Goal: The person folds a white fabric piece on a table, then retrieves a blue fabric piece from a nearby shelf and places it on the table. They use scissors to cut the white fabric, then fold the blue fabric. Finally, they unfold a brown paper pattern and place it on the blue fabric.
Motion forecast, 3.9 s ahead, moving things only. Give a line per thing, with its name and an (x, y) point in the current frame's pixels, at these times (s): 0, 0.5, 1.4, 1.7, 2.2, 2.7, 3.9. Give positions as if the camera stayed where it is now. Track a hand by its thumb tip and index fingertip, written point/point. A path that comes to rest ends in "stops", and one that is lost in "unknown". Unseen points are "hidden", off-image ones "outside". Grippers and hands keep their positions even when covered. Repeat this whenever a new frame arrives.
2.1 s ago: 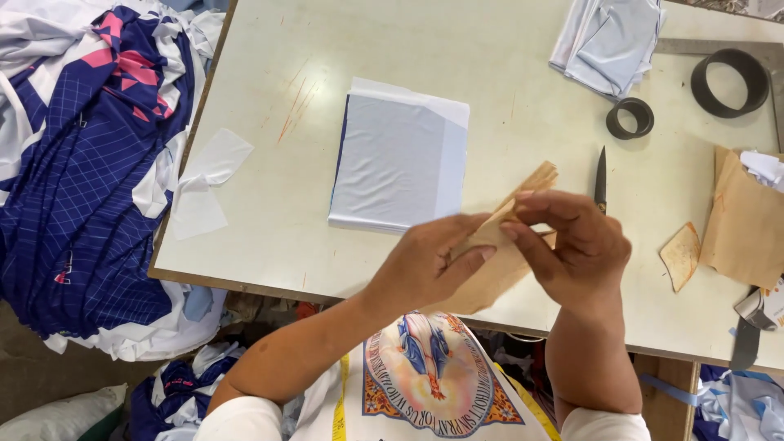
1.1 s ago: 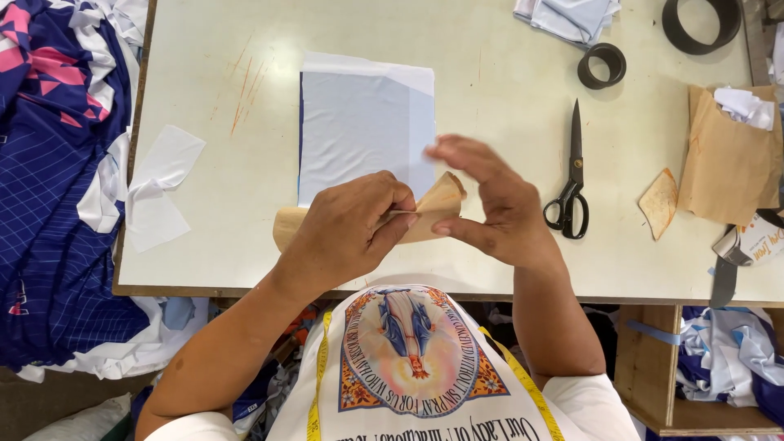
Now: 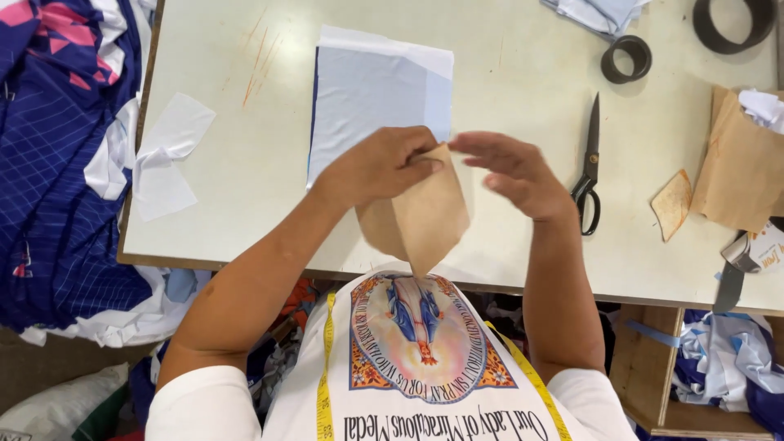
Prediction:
large brown paper pattern: (419, 211) (446, 198) (486, 190) (479, 186) (479, 182) (466, 171) (389, 161)
left hand: (435, 168)/(432, 157) (390, 161)/(392, 158) (435, 166)/(437, 161) (434, 160)/(436, 147) (433, 149)/(433, 151) (416, 146)/(423, 140) (319, 125)/(318, 124)
right hand: (481, 182)/(463, 137) (497, 160)/(498, 170) (544, 160)/(541, 164) (542, 152)/(539, 160) (539, 153)/(535, 163) (536, 162)/(533, 158) (435, 165)/(436, 172)

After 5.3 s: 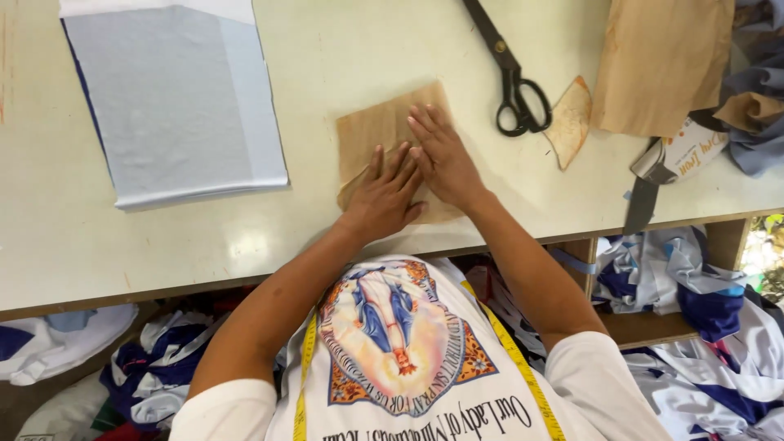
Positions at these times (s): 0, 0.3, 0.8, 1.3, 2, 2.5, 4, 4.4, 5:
left hand: (424, 207)/(430, 161) (379, 194)/(371, 152) (340, 226)/(348, 199) (337, 231)/(346, 216) (344, 223)/(352, 208) (335, 223)/(341, 205) (373, 196)/(376, 167) (370, 159)/(352, 118) (403, 174)/(401, 128)
right hand: (411, 148)/(408, 119) (394, 160)/(400, 115) (392, 160)/(398, 117) (392, 158)/(400, 118) (377, 193)/(381, 138) (378, 194)/(380, 139) (377, 193)/(380, 137) (379, 193)/(383, 137) (401, 195)/(416, 143)

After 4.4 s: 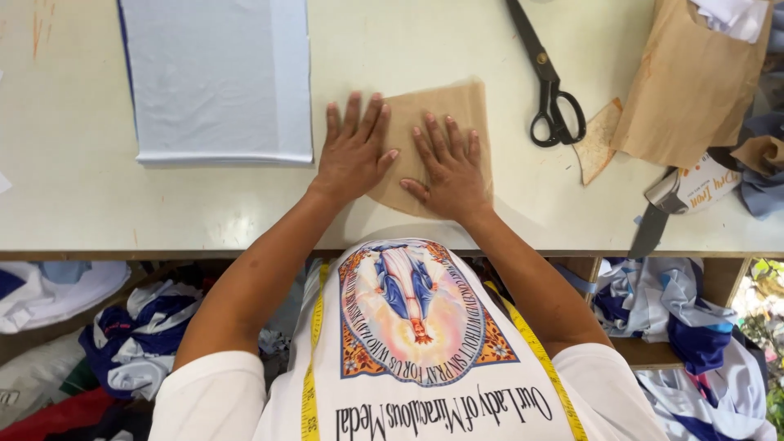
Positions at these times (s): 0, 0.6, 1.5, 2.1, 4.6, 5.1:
left hand: (396, 149)/(385, 106) (428, 169)/(431, 123) (479, 158)/(491, 118) (484, 176)/(503, 146) unknown
right hand: (400, 184)/(412, 129) (421, 189)/(443, 140) (459, 216)/(481, 174) (456, 215)/(478, 174) (427, 175)/(460, 134) (429, 169)/(465, 128)

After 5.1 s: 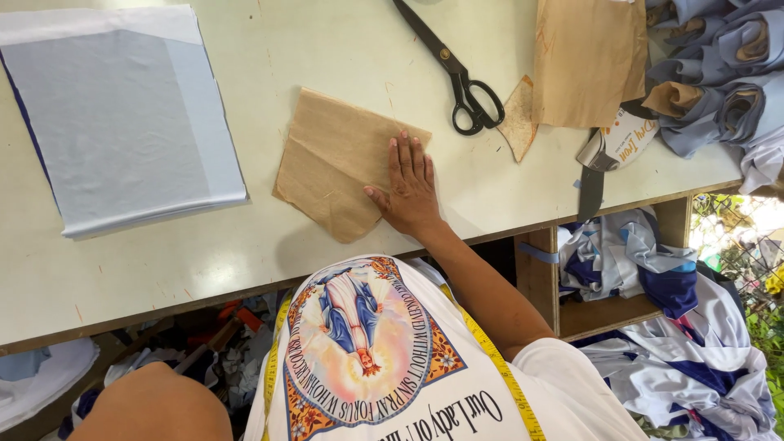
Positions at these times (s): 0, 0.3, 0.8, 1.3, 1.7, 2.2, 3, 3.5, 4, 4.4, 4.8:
large brown paper pattern: (349, 162) (350, 164) (350, 164) (354, 171) (339, 172) (348, 182) (142, 102) (103, 79) (141, 119) (166, 143) (174, 148)
small orange-stained paper piece: (518, 119) (518, 119) (525, 123) (515, 199) (587, 254) (587, 262) stops
right hand: (366, 189)/(392, 142) (415, 132)/(421, 116) (519, 148)/(540, 142) (531, 226)/(555, 221) (603, 290)/(617, 289) (482, 184)/(497, 164) (167, 73)/(165, 69) (24, 99)/outside (212, 164)/(198, 155) (241, 191)/(232, 185) (251, 195)/(241, 188)

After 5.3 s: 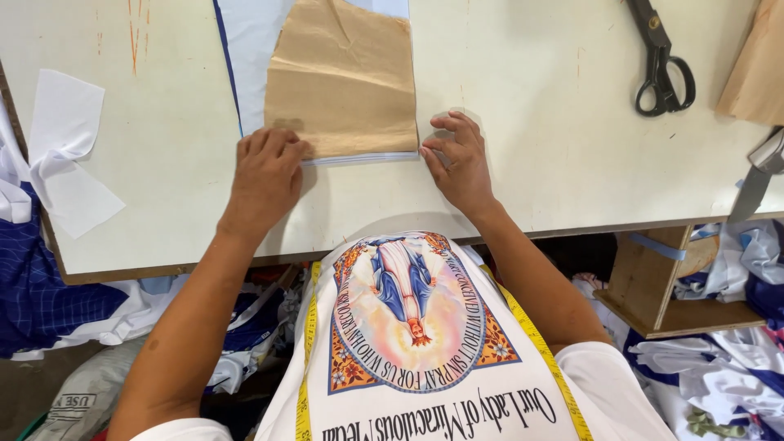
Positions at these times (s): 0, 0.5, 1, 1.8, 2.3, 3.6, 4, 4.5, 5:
left hand: (295, 162)/(305, 150) (284, 161)/(291, 155) (283, 163)/(289, 160) (363, 110)/(370, 91) (386, 129)/(376, 79) (390, 133)/(379, 81) (392, 141)/(377, 85) stops
right hand: (424, 147)/(423, 143) (422, 142)/(422, 143) (422, 141)/(422, 145) (403, 163)/(393, 147) (410, 159)/(400, 147) (419, 152)/(416, 151) (420, 155)/(418, 155) (372, 92)/(362, 56) (379, 86)/(383, 24)

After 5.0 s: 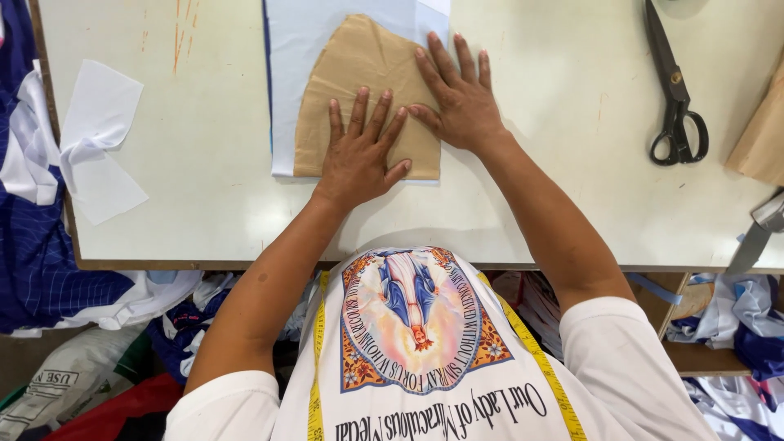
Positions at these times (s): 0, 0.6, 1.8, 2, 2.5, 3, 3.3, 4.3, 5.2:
large brown paper pattern: (368, 104) (383, 129) (371, 143) stops
folded light blue fabric stack: (358, 80) (389, 94) (394, 118) stops
left hand: (411, 161)/(405, 108) (427, 146)/(427, 108) (377, 177)/(402, 144) (371, 169)/(384, 122) (332, 151)/(316, 85) (342, 197)/(338, 132) (341, 197)/(332, 129) (313, 144)/(301, 157) (312, 143)/(292, 131)
right hand: (408, 107)/(419, 50) (427, 147)/(455, 103) (379, 187)/(397, 108) (379, 191)/(397, 110) (379, 189)/(397, 110) (379, 183)/(398, 106) stops

